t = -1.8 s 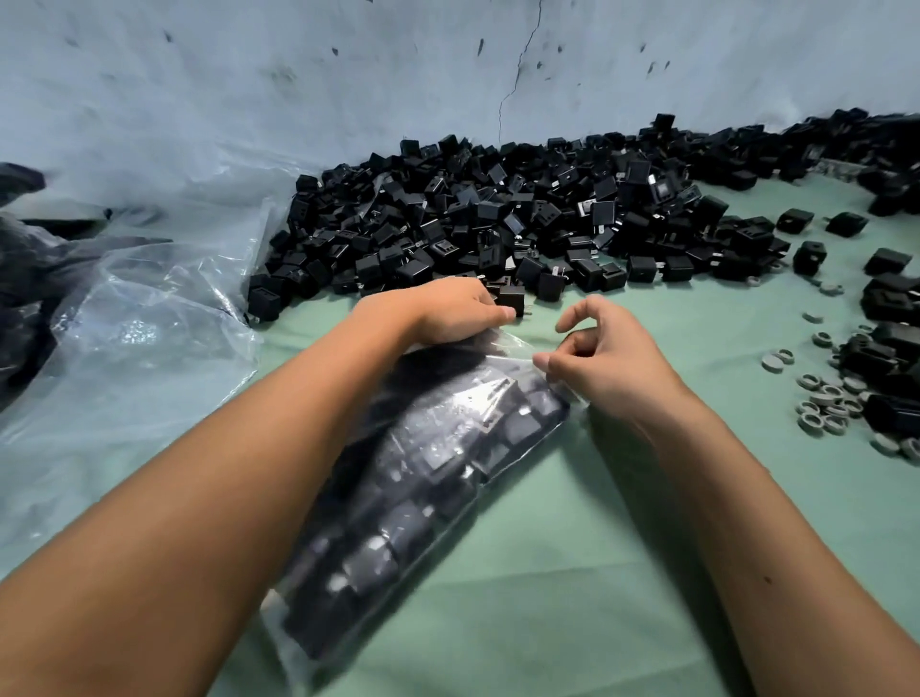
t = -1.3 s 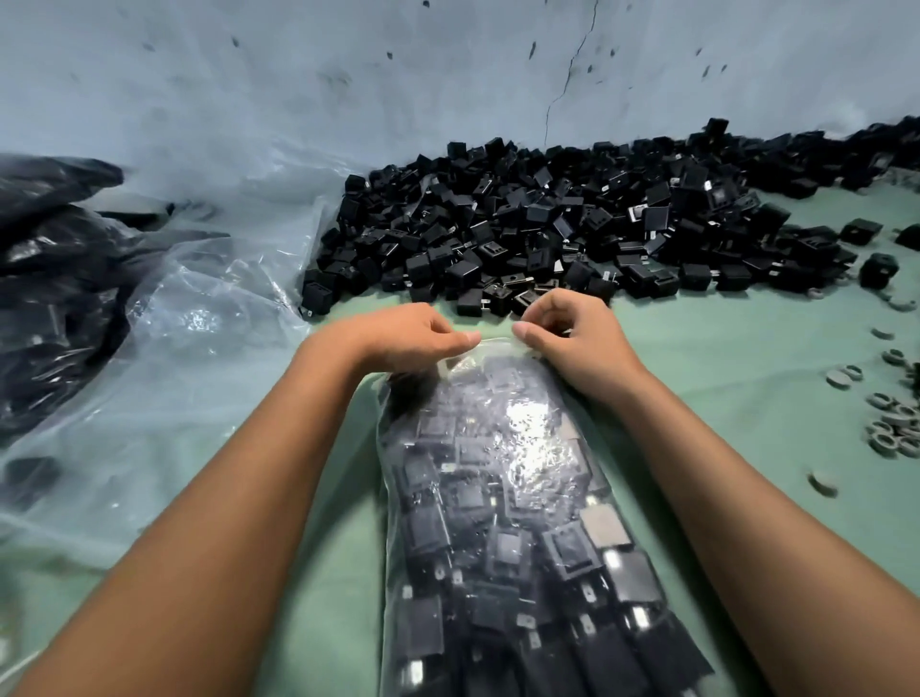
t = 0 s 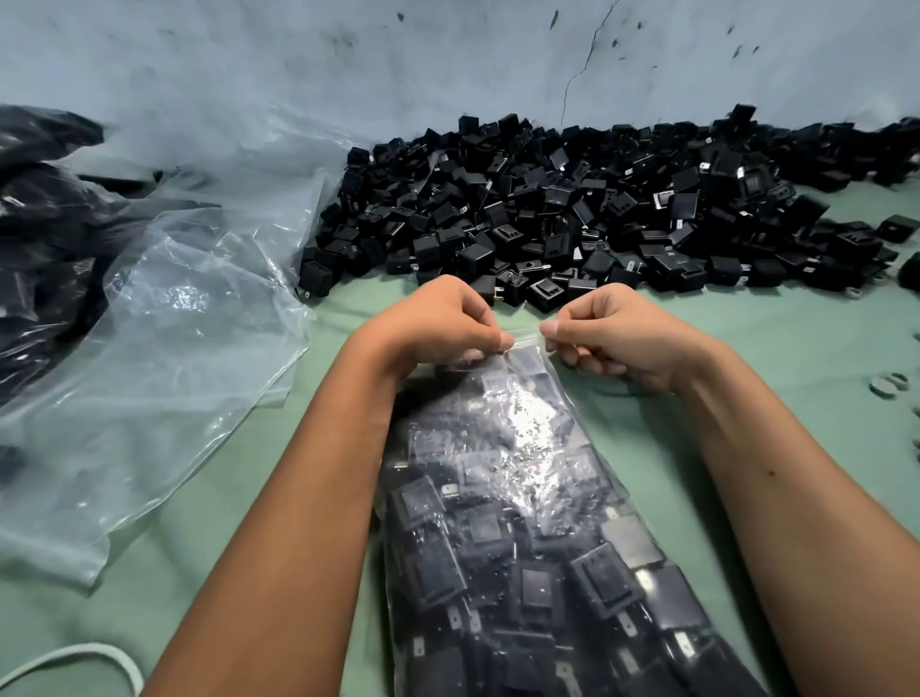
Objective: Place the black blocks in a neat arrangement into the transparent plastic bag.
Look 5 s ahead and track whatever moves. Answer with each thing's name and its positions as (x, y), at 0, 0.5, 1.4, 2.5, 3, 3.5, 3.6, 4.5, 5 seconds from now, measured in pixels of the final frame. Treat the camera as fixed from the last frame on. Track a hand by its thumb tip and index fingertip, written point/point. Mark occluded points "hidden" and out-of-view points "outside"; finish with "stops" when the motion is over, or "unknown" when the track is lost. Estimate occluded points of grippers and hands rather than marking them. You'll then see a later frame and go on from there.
left hand: (511, 346)/(494, 357) (521, 348)/(511, 331) (511, 353)/(501, 342) (501, 352)/(499, 342) (509, 354)/(492, 366) (490, 359)/(482, 353) (493, 360)/(485, 351) (475, 353)/(455, 356) (451, 368)/(444, 375)
right hand: (540, 328)/(555, 353) (521, 332)/(532, 350) (512, 336)/(534, 362) (510, 332)/(530, 358) (512, 342)/(526, 360) (506, 353)/(520, 365) (503, 353)/(517, 364) (500, 349)/(514, 363) (479, 355)/(496, 368)

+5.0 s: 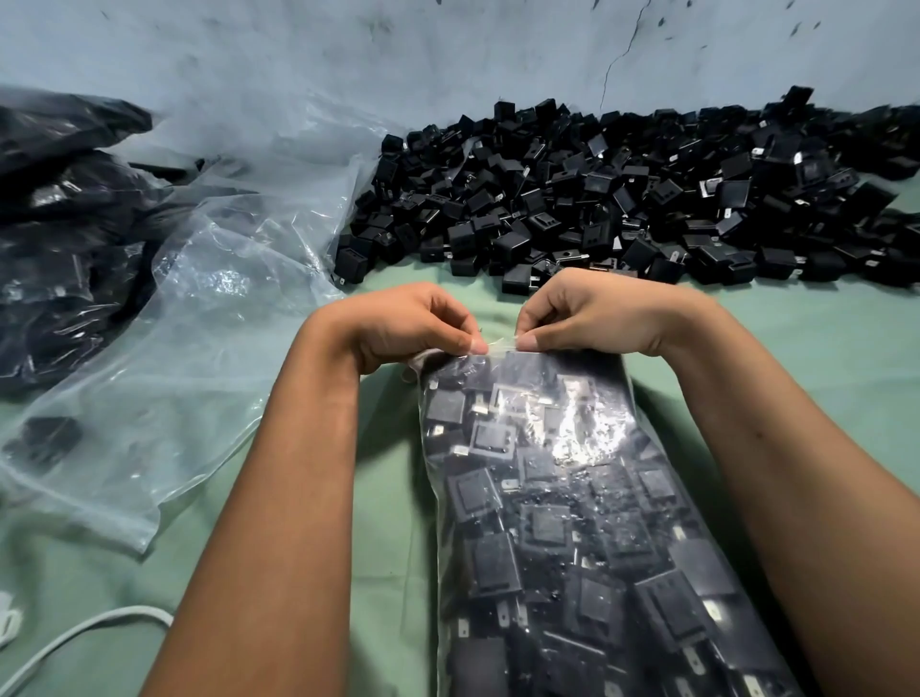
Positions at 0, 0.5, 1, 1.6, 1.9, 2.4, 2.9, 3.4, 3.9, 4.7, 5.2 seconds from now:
clear zip bag full of black blocks: (575, 535) (581, 531) (589, 530) (598, 522) (595, 512) (598, 510) (595, 511) (600, 509) (597, 506) (595, 511) (591, 513)
left hand: (487, 356)/(479, 364) (470, 344)/(459, 364) (462, 347)/(460, 350) (439, 362)/(450, 349) (434, 363)/(429, 332) (437, 361)/(431, 332) (438, 368)/(435, 344) (440, 369)/(432, 335) (443, 369)/(443, 339) (456, 335)/(452, 342) (445, 361)/(441, 348)
right hand: (515, 344)/(531, 358) (507, 337)/(526, 354) (484, 339)/(495, 352) (471, 337)/(519, 355) (439, 339)/(469, 354) (445, 323)/(510, 339) (443, 342)/(472, 337) (451, 342)/(454, 341) (453, 314)/(482, 342) (471, 327)/(519, 342) (461, 349)/(512, 357)

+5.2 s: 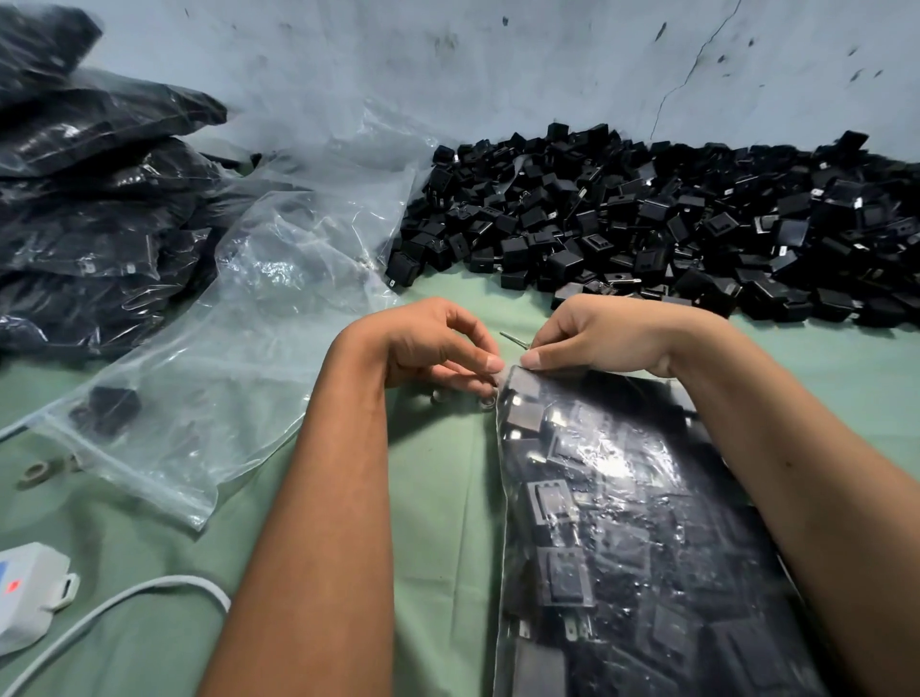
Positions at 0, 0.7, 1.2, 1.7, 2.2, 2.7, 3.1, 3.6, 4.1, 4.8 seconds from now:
clear zip bag full of black blocks: (640, 540) (639, 544) (640, 545) (634, 548) (634, 552) (629, 556) (625, 553) (627, 553) (625, 546) (616, 536)
left hand: (498, 372)/(494, 359) (482, 366)/(488, 346) (488, 369)/(488, 348) (517, 373)/(513, 367) (526, 371)/(518, 376) (547, 382)/(540, 386) (563, 376)/(561, 381) (531, 382)/(510, 387) (506, 372)/(492, 382) (623, 362)/(597, 372)
right hand: (516, 362)/(568, 374) (494, 364)/(510, 376) (497, 360)/(526, 373) (527, 363)/(554, 382) (545, 368)/(571, 386) (564, 369)/(588, 383) (580, 367)/(607, 382) (624, 372)/(655, 390) (640, 364)/(645, 381) (626, 349)/(639, 366)

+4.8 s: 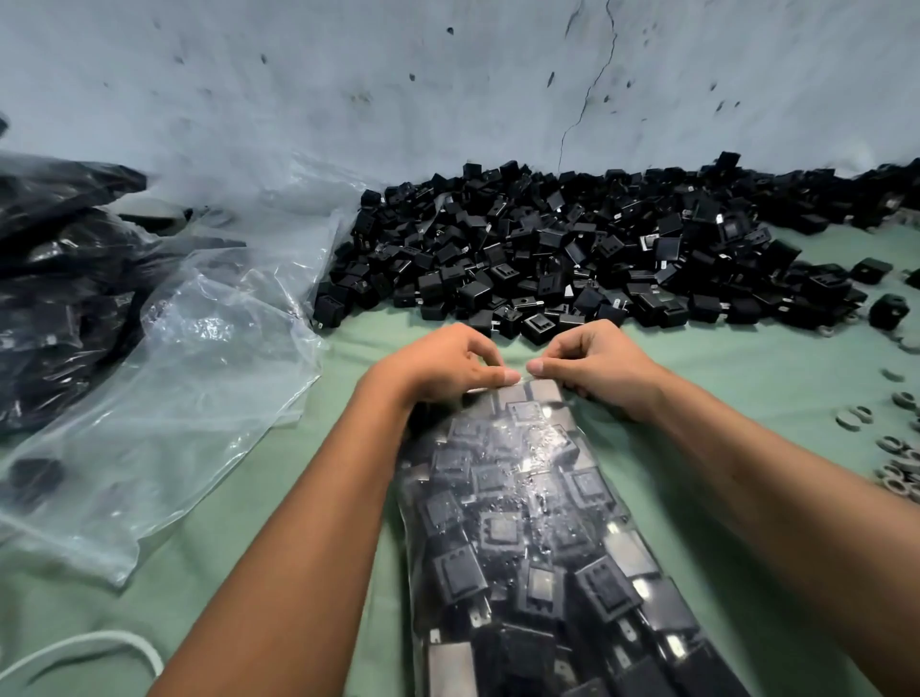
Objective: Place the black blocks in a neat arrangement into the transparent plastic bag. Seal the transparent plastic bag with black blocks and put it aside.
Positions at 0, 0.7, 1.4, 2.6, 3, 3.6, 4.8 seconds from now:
clear zip bag full of black blocks: (529, 537) (522, 539) (538, 541) (560, 532) (512, 473) (146, 282) outside
empty clear zip bag: (170, 410) (170, 410) (170, 410) (170, 410) (170, 410) (170, 410) (193, 376)
left hand: (522, 379)/(501, 390) (485, 385)/(465, 401) (437, 404)/(418, 418) (442, 428)/(429, 487) (374, 451)/(369, 451) outside (106, 359)/(106, 342)
right hand: (525, 367)/(540, 380) (535, 362)/(547, 363) (535, 363)/(547, 364) (547, 397)/(598, 455) (481, 441)/(521, 415) (48, 180)/(93, 216) (118, 500)/(173, 462)

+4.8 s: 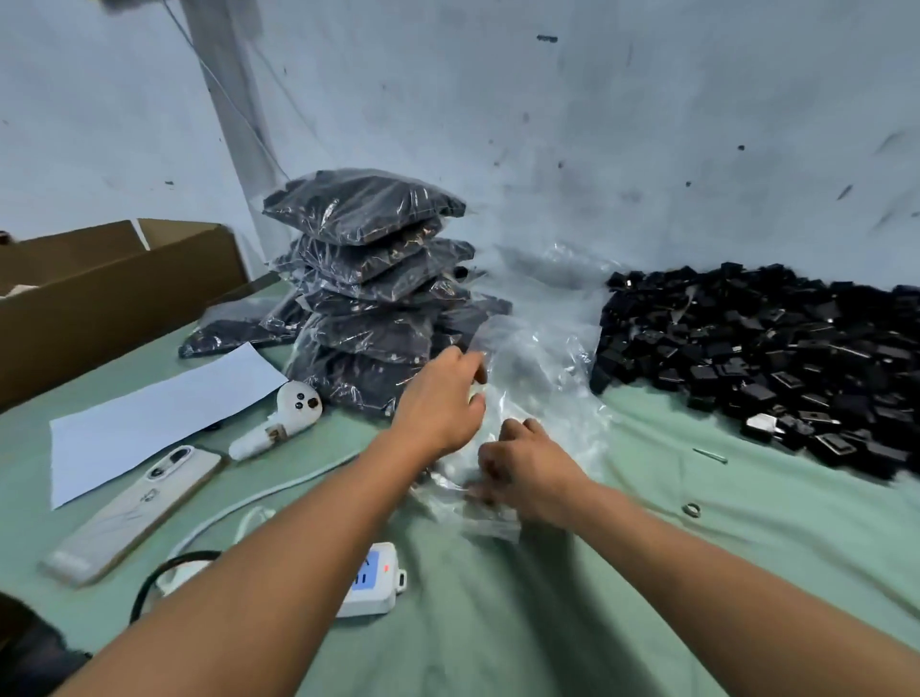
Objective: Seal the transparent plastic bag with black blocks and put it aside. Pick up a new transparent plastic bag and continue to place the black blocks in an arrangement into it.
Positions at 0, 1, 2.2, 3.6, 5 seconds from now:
empty clear zip bag: (525, 417) (849, 539) hidden (800, 527) (780, 538)
black plug block: hidden outside (662, 446) (535, 426) (535, 426)
left hand: (481, 391)/(480, 377) (691, 513)/(675, 473) unknown
right hand: (465, 496)/(492, 478) outside (668, 409)/(644, 426) outside outside

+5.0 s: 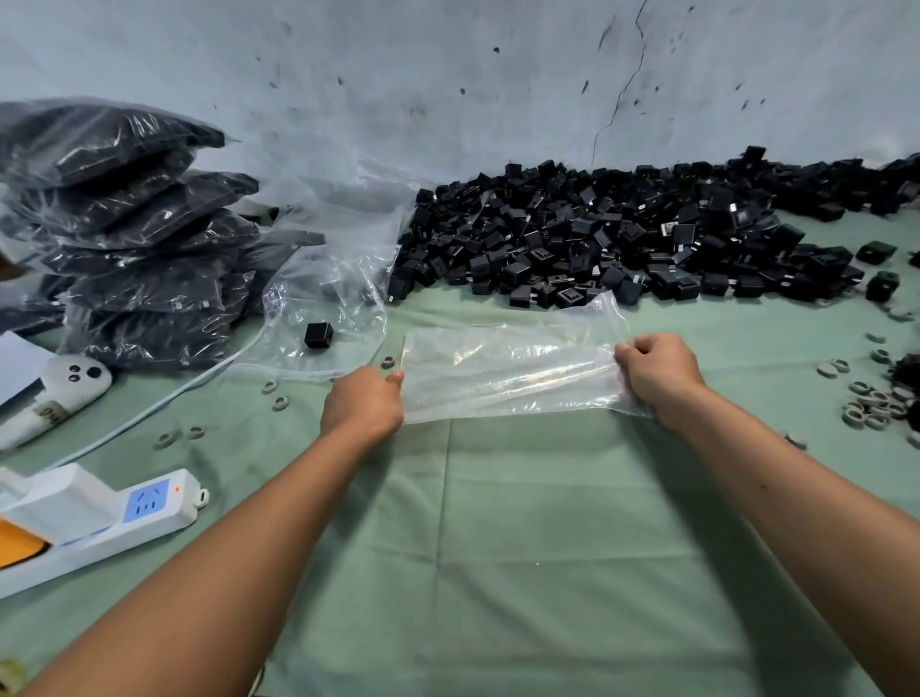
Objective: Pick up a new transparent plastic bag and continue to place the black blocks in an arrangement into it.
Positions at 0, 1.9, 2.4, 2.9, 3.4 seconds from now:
empty clear zip bag: (515, 369) (532, 398) (518, 405) (513, 409) (489, 409)
black plug block: (318, 335) (422, 287) (635, 330) (657, 303) (597, 342)
left hand: (396, 368)/(380, 399) (444, 367)/(407, 340) (580, 345)/(612, 336) (594, 356)/(626, 353) (565, 344)/(573, 335)
right hand: (622, 348)/(620, 373) (399, 294)/(412, 290) (637, 302)/(625, 314) (669, 292)/(654, 303) (602, 340)/(588, 344)

